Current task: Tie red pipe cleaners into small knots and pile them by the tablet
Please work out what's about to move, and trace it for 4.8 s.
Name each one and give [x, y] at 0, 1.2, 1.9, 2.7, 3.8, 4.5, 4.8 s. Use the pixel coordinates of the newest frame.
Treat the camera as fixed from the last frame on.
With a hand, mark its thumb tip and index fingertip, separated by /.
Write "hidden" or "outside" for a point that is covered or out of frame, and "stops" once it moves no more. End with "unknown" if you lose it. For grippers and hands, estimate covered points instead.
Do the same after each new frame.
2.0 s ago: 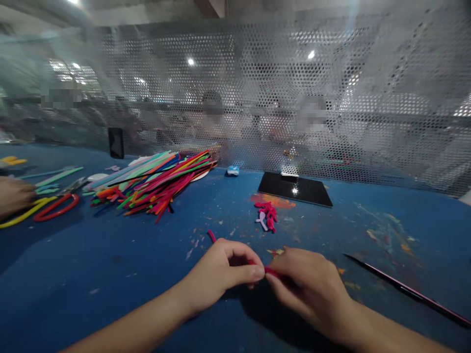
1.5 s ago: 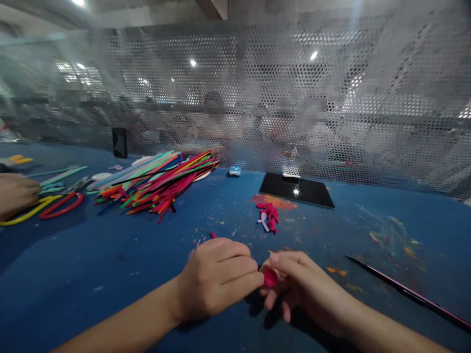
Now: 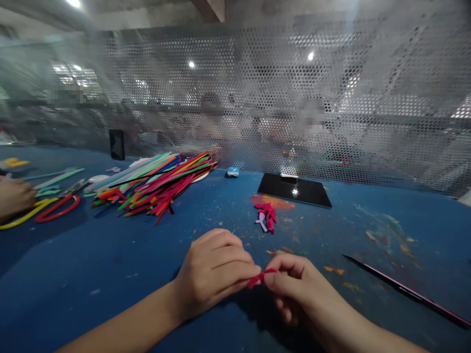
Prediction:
red pipe cleaner: [262, 277] [261, 260] [264, 261] [265, 262] [263, 283] [283, 242] [266, 217]
left hand: [255, 280]/[261, 277] [261, 257]/[263, 264] [265, 258]/[260, 260] [262, 263]/[260, 266] [263, 289]/[263, 268] [227, 227]/[230, 227] [208, 222]/[212, 224]
right hand: [264, 276]/[267, 286] [266, 256]/[265, 267] [262, 263]/[262, 269] [262, 266]/[264, 275] [257, 272]/[266, 296] [273, 237]/[276, 250] [274, 220]/[264, 205]

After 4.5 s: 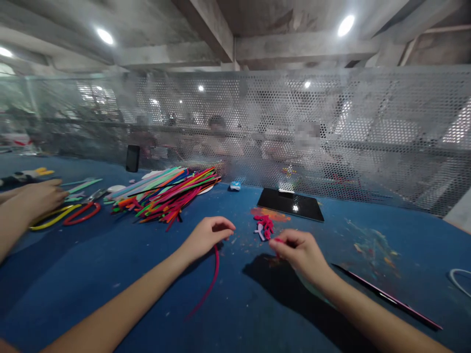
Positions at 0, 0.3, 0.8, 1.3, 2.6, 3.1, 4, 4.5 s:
red pipe cleaner: [278, 245] [265, 226] hidden hidden hidden hidden hidden hidden
red pipe cleaner: [213, 281] [213, 281] [212, 297] [214, 286] [253, 251] [265, 243] [260, 248] [242, 260]
left hand: [232, 232]/[234, 233] [216, 228]/[218, 230] [209, 258]/[218, 249] [213, 262]/[214, 258] [255, 248]/[254, 250] [250, 243]/[251, 249] [254, 245]/[252, 251] [249, 245]/[249, 247]
right hand: [269, 240]/[273, 252] [272, 229]/[264, 215] [330, 256]/[326, 251] [205, 352]/[191, 343] [257, 257]/[257, 262] [256, 252]/[256, 257] [259, 249]/[253, 247] [255, 252]/[245, 248]

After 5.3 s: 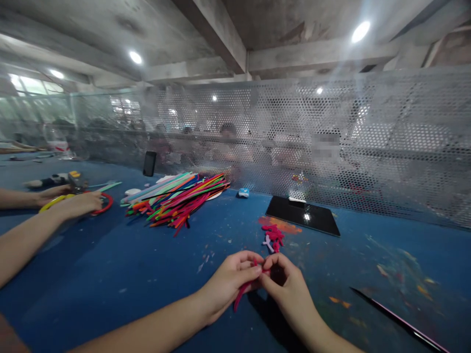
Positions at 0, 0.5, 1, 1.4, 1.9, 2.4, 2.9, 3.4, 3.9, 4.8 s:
red pipe cleaner: [249, 280] [252, 265] [259, 268] [256, 276] [258, 266] [255, 266] [255, 264] [258, 275] [263, 281] [267, 265]
left hand: [266, 270]/[264, 263] [254, 256]/[246, 242] [259, 263]/[251, 242] [262, 270]/[255, 248] [260, 268]/[260, 264] [261, 260]/[254, 259] [262, 273]/[257, 266] [262, 268]/[256, 263] [269, 285]/[263, 277] [260, 263]/[259, 273]
right hand: [260, 273]/[265, 272] [267, 264]/[270, 264] [260, 268]/[261, 276] [264, 266]/[261, 272] [257, 273]/[259, 284] [258, 274]/[253, 297] [257, 273]/[258, 290] [250, 287]/[264, 298] [263, 280]/[256, 303] [271, 261]/[258, 268]

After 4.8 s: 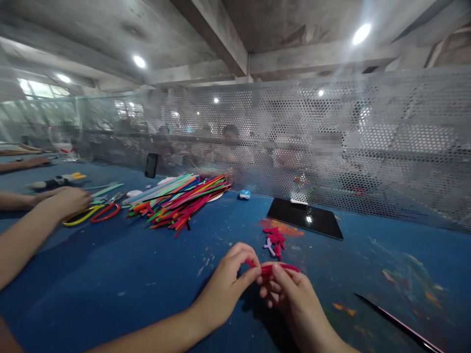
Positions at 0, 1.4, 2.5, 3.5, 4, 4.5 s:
red pipe cleaner: [268, 269] [265, 273] [263, 277] [259, 273] [256, 285] [254, 274]
left hand: [261, 266]/[260, 276] [262, 276]/[255, 267] [262, 280]/[265, 282] [263, 287]/[264, 272] [257, 263]/[259, 290] [262, 285]/[260, 282]
right hand: [273, 265]/[259, 271] [263, 276]/[261, 270] [273, 260]/[269, 273] [263, 277]/[264, 283] [273, 284]/[263, 286] [272, 293]/[262, 285]

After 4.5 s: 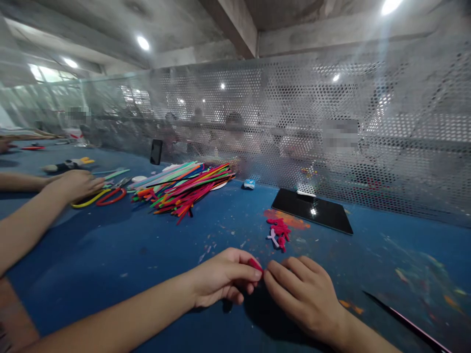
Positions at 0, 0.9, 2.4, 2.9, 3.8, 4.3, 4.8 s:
red pipe cleaner: [255, 266] [269, 301] [257, 263] [257, 257] [261, 264] [257, 266] [258, 260]
left hand: [263, 278]/[261, 274] [261, 301]/[270, 306] [260, 270]/[258, 267] [257, 256]/[254, 261] [261, 265]/[259, 266] [262, 269]/[253, 270] [256, 250]/[249, 257]
right hand: [274, 287]/[263, 277] [269, 305]/[266, 305] [265, 269]/[260, 265] [265, 268]/[260, 266] [265, 268]/[268, 282] [257, 274]/[258, 297] [260, 259]/[264, 283]

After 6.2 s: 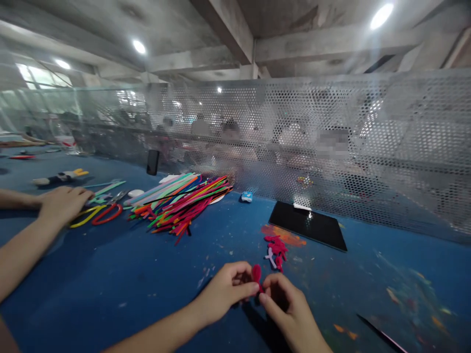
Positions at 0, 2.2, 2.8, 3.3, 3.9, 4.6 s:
red pipe cleaner: [257, 279] [249, 299] [248, 295] [254, 285] [255, 284] [266, 232]
long thin dark metal blade tool: [384, 335] hidden [284, 301] [277, 289] [273, 289] [350, 311]
left hand: [262, 289]/[258, 290] [254, 310]/[255, 302] [256, 299]/[256, 305] [256, 295]/[263, 286] [257, 295]/[262, 287] [275, 221]/[275, 223]

